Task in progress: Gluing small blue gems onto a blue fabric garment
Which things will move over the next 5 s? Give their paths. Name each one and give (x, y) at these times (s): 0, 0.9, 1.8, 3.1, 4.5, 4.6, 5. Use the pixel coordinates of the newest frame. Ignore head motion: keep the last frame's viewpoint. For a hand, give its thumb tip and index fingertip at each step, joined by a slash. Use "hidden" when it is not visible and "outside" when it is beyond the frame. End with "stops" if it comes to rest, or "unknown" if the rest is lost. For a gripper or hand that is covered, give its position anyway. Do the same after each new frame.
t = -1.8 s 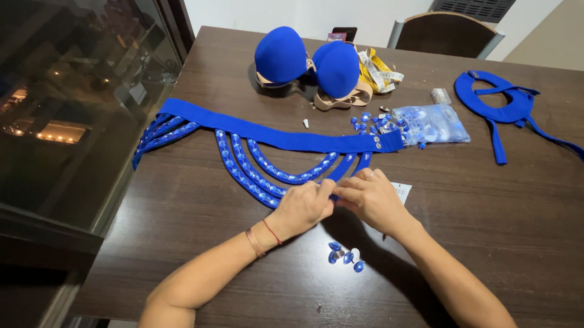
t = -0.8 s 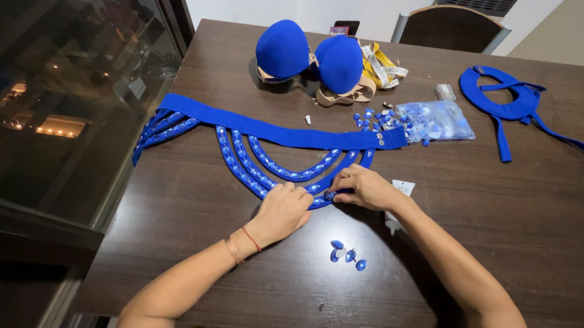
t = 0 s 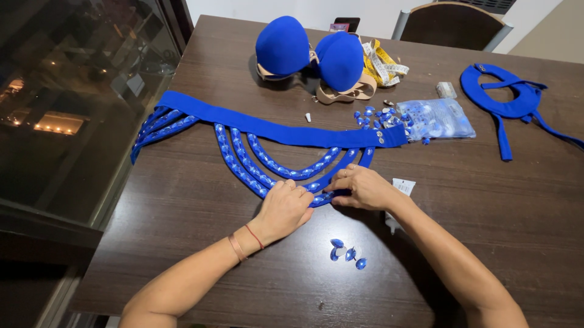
glue tube: (398, 202) (398, 202) (398, 202) (398, 202) (400, 202) (400, 202) (403, 191)
blue teardrop gem: (337, 243) (337, 243) (337, 243) hidden (337, 220) (334, 212) (332, 203)
left hand: (312, 208)/(305, 203) (322, 214)/(329, 194) (323, 216)/(325, 191) (334, 235)/(335, 228) (334, 227)/(338, 216) (332, 218)/(334, 207) (330, 210)/(331, 198)
right hand: (331, 203)/(329, 193) (330, 203)/(328, 192) (336, 203)/(331, 195) (348, 246)/(339, 243) (377, 208)/(405, 191) (380, 208)/(416, 185) (398, 199)/(407, 172)

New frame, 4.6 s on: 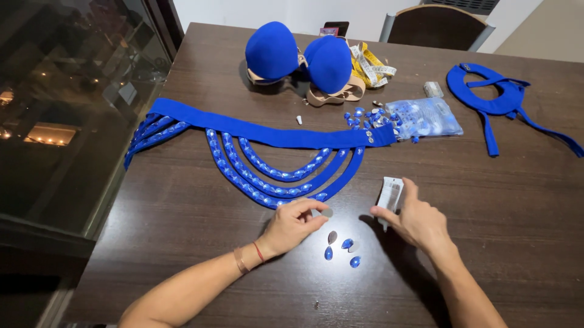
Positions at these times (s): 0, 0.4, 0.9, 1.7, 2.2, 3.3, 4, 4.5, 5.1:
glue tube: (389, 200) (392, 189) (387, 171) (365, 185) (365, 185) (369, 185) (368, 177) (361, 194) (367, 201)
blue teardrop gem: (327, 212) (324, 204) (325, 206) (327, 202) (327, 202) (325, 201) (321, 201) (303, 190) (314, 175)
left hand: (324, 218)/(326, 208) (323, 210)/(323, 198) (325, 212)/(325, 200) (327, 208)/(327, 195) (326, 207)/(326, 194) (325, 205)/(325, 194) (325, 208)/(323, 195) (307, 195)/(305, 183) (313, 177)/(314, 171)
right hand: (371, 207)/(406, 183) (389, 198)/(397, 171) (400, 169)/(387, 161) (404, 152)/(370, 177) (405, 153)/(369, 179) (412, 153)/(373, 179) (396, 140)/(367, 169) (358, 179)/(358, 181) (351, 183)/(358, 167)

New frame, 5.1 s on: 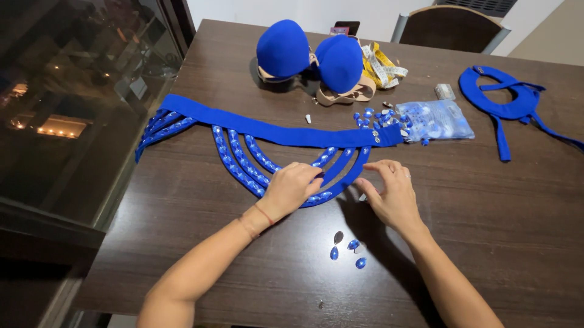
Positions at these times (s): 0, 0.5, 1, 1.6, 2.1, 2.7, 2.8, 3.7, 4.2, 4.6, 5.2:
blue teardrop gem: (360, 249) (360, 249) (360, 249) (360, 249) (360, 249) (360, 249) (360, 249) (360, 249) (357, 242) (356, 237) (353, 229)
left hand: (319, 176)/(321, 170) (328, 175)/(321, 173) (327, 183)/(326, 171) (326, 186)/(322, 171) (300, 177)/(299, 176) (308, 189)/(315, 183) (309, 189)/(316, 184) (300, 164)/(304, 154) (321, 232)/(317, 234) (348, 248)/(340, 241) (351, 236)/(356, 227)
right hand: (358, 183)/(365, 168) (352, 181)/(353, 168) (332, 182)/(330, 177) (328, 180)/(330, 173) (321, 185)/(320, 178) (322, 186)/(321, 179) (322, 187)/(322, 179) (320, 184)/(320, 180) (356, 239)/(349, 216) (358, 242)/(354, 241) (358, 227)/(361, 215)

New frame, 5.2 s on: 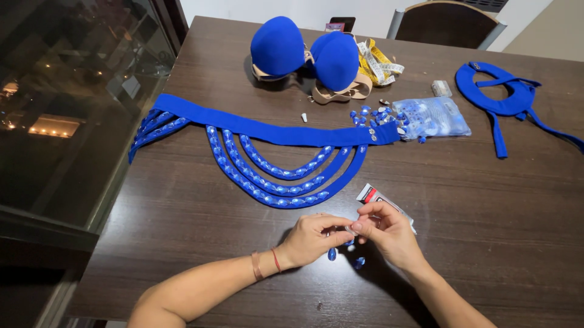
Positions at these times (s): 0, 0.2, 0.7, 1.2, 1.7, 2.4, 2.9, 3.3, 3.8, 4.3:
glue tube: (382, 203) (384, 208) (432, 196) (405, 235) (398, 238) (401, 237) (402, 240) (417, 216) (383, 221) (383, 221)
blue teardrop gem: (351, 228) (348, 225) (341, 208) (347, 216) (347, 216) (347, 217) (346, 215) (341, 213) (340, 217) (341, 224)
left hand: (349, 236)/(354, 227) (347, 232)/(348, 220) (340, 213)/(341, 202) (345, 222)/(349, 211) (344, 221)/(348, 210) (345, 223)/(347, 211) (344, 223)/(346, 210) (343, 218)/(343, 206) (343, 219)/(342, 211) (342, 221)/(341, 217)
right hand: (356, 226)/(360, 214) (369, 218)/(379, 196) (395, 201)/(401, 200) (373, 222)/(377, 214) (370, 226)/(372, 217) (377, 224)/(377, 218) (375, 226)/(375, 220) (378, 212)/(393, 197) (385, 216)/(410, 174) (347, 227)/(354, 202)

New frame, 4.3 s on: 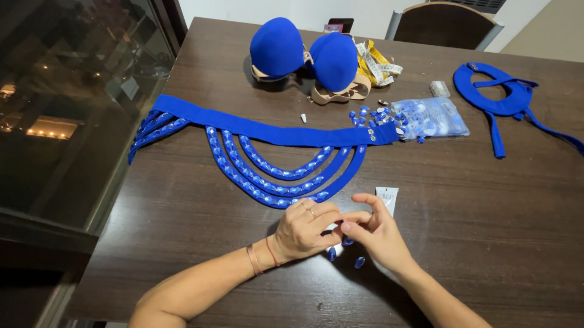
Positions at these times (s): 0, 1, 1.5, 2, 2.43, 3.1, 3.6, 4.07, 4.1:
blue teardrop gem: (339, 223) (341, 216) (339, 191) (330, 190) stops
left hand: (341, 220)/(340, 217) (339, 215)/(337, 213) (326, 205)/(318, 200) (313, 204)/(309, 196) (314, 205)/(310, 196) (314, 205)/(309, 196) (334, 229)/(331, 220) (351, 237)/(346, 234) (350, 236)/(346, 233)
right hand: (345, 227)/(353, 202) (345, 215)/(344, 212) (345, 192)/(344, 185) (333, 193)/(333, 187) (332, 194)/(330, 186) (329, 193)/(331, 189) (368, 203)/(392, 183) (373, 219)/(395, 183) (374, 218)/(395, 182)

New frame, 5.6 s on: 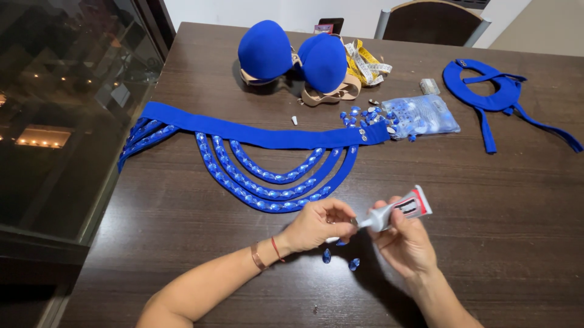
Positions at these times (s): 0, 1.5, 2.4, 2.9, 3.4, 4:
glue tube: (397, 210) (416, 242) (420, 240) (407, 197) (386, 209) (386, 209)
blue teardrop gem: (353, 221) (357, 218) (356, 216) (353, 214) (352, 222) (351, 264)
left hand: (353, 230)/(354, 218) (353, 227)/(356, 213) (351, 225)/(354, 212) (352, 223)/(352, 207) (351, 229)/(351, 222) (351, 262)/(351, 260)
right hand: (394, 212)/(392, 201) (382, 228)/(395, 223) (388, 222)/(399, 221) (387, 206)/(418, 180) (369, 234)/(375, 199) (361, 261)/(356, 267)

